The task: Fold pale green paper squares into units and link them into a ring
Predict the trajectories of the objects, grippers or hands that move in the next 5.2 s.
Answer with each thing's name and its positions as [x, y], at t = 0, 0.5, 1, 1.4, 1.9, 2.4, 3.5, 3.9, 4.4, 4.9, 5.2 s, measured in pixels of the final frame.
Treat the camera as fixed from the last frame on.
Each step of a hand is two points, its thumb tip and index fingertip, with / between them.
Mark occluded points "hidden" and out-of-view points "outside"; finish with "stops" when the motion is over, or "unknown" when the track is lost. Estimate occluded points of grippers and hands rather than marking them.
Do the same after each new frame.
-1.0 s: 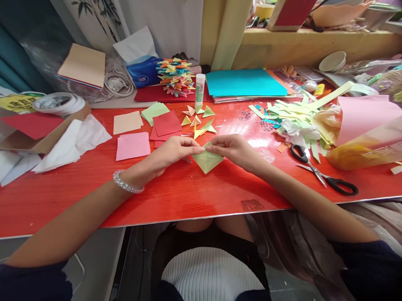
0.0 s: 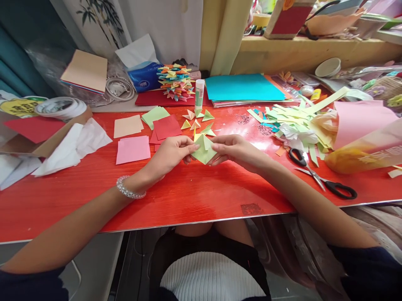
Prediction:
left hand: [205, 144]/[199, 153] [209, 149]/[204, 149] [198, 146]/[206, 142] [204, 145]/[206, 139] [205, 149]/[211, 140] [202, 145]/[202, 139] [200, 147]/[209, 143] [200, 146]/[206, 143] [198, 146]/[205, 144] [207, 147]/[203, 155] [207, 148]/[203, 156]
right hand: [208, 146]/[202, 150] [207, 148]/[205, 148] [214, 144]/[209, 144] [208, 146]/[207, 141] [198, 169]/[204, 176] [206, 146]/[208, 156] [209, 145]/[211, 141] [211, 145]/[211, 144] [207, 146]/[205, 150] stops

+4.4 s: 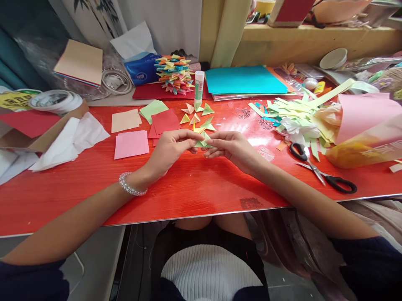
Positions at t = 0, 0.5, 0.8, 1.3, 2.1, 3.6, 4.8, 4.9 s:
left hand: [197, 140]/[205, 138] [206, 141]/[202, 150] [206, 142]/[202, 151] [207, 145]/[202, 151] [207, 148]/[195, 156] [203, 142]/[205, 133] [207, 140]/[204, 144] [208, 140]/[206, 142]
right hand: [206, 140]/[204, 144] [206, 142]/[202, 144] [204, 142]/[202, 144] [203, 142]/[203, 146] [204, 143]/[208, 149] [199, 150]/[200, 159] [199, 149]/[199, 152] [200, 147]/[201, 155]

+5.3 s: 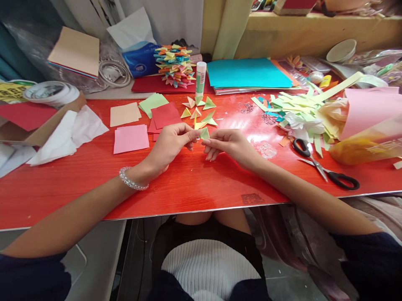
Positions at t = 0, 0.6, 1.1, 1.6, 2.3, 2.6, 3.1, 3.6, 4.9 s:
pale green origami paper: [204, 134] [203, 143] [198, 136] [173, 110] [195, 112] [192, 116] [193, 120] stops
yellow folded paper unit: [199, 125] [199, 125] [199, 125] [199, 125] [206, 117] [202, 126] [203, 127] [210, 119] [212, 126]
left hand: [205, 126]/[197, 140] [208, 140]/[202, 146] [211, 129]/[202, 142] [182, 110]/[180, 120] [205, 118]/[206, 126] [200, 119]/[202, 124] [201, 122]/[204, 125] [199, 117]/[202, 121] [195, 115]/[200, 119]
right hand: [201, 141]/[207, 148] [199, 149]/[204, 155] [196, 149]/[203, 157] [209, 118]/[191, 114] [211, 124]/[211, 130] [208, 117]/[205, 126] [205, 124]/[208, 132] [212, 113]/[216, 123] [210, 117]/[209, 118]

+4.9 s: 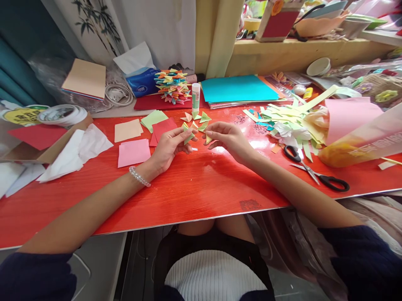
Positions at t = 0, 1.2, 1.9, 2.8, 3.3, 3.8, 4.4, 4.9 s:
yellow folded paper unit: [208, 139] [205, 130] [207, 130] [209, 132] [210, 129] [209, 132] [209, 135] [207, 138]
left hand: [193, 130]/[197, 133] [199, 136]/[200, 136] [197, 134]/[198, 134] [196, 134]/[198, 135] [198, 138]/[198, 133] stops
right hand: [206, 131]/[205, 132] [209, 128]/[207, 129] [208, 129]/[204, 123] [206, 135]/[204, 126] [208, 134]/[202, 129] [208, 136]/[205, 133] [208, 137]/[203, 137] [206, 139]/[201, 140]

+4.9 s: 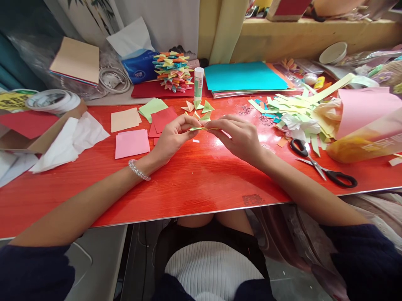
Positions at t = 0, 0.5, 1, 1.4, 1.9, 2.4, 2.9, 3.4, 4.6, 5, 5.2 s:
pale green origami paper: [196, 129] [197, 132] [199, 130] [200, 130] [199, 134] [199, 136] [191, 130] [193, 131] [194, 130] [192, 128] [192, 124]
yellow folded paper unit: [210, 129] [210, 131] [213, 126] [214, 127] [210, 130] [209, 133] [200, 126] [202, 128] [202, 128] [201, 126] [202, 124]
peach folded paper unit: [188, 106] [188, 106] [188, 106] [188, 106] [188, 106] [188, 106] [188, 106] [188, 106] [186, 106] [189, 86] [215, 93]
left hand: [201, 131]/[200, 127] [202, 133]/[202, 130] [203, 132]/[204, 131] [204, 135]/[204, 129] [205, 132]/[203, 136] [206, 137]/[202, 141] [196, 128]/[192, 132] [198, 130]/[196, 134] [200, 130]/[196, 133] [199, 127]/[195, 133] [200, 125]/[193, 127]
right hand: [210, 129]/[203, 131] [209, 133]/[203, 134] [208, 129]/[209, 131] [205, 130]/[209, 133] [202, 131]/[207, 141] [199, 135]/[208, 142] [207, 112]/[206, 119] [204, 119]/[194, 106] [190, 110]/[187, 106] [185, 94]/[192, 92] [213, 95]/[220, 101]

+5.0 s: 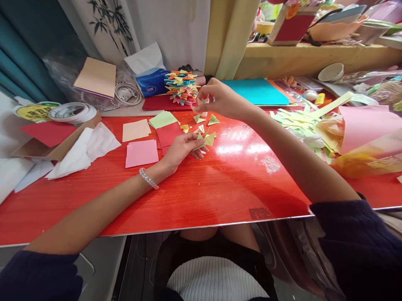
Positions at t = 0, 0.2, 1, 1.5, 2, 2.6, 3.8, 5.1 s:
pale green origami paper: [200, 140] [201, 137] [201, 149] [200, 146] [196, 136] [198, 138] [198, 139] [204, 147]
yellow folded paper unit: [209, 140] [210, 137] [206, 136] [204, 134] [204, 134] [206, 138] stops
peach folded paper unit: [200, 105] [224, 112] [222, 132] [221, 134] [221, 136] [221, 141] [221, 142] [225, 138]
left hand: [207, 140]/[203, 145] [208, 139]/[202, 140] [211, 141]/[208, 142] [207, 136]/[205, 137] [205, 139]/[205, 134] [206, 140]/[209, 136] [208, 142]/[211, 138] [211, 146]/[212, 146]
right hand: [195, 110]/[201, 108] [221, 111]/[228, 117] [213, 136]/[218, 134] [215, 135]/[214, 138] [216, 138]/[214, 136] [218, 141]/[213, 141] [220, 143]/[213, 144] [218, 139]/[216, 141]

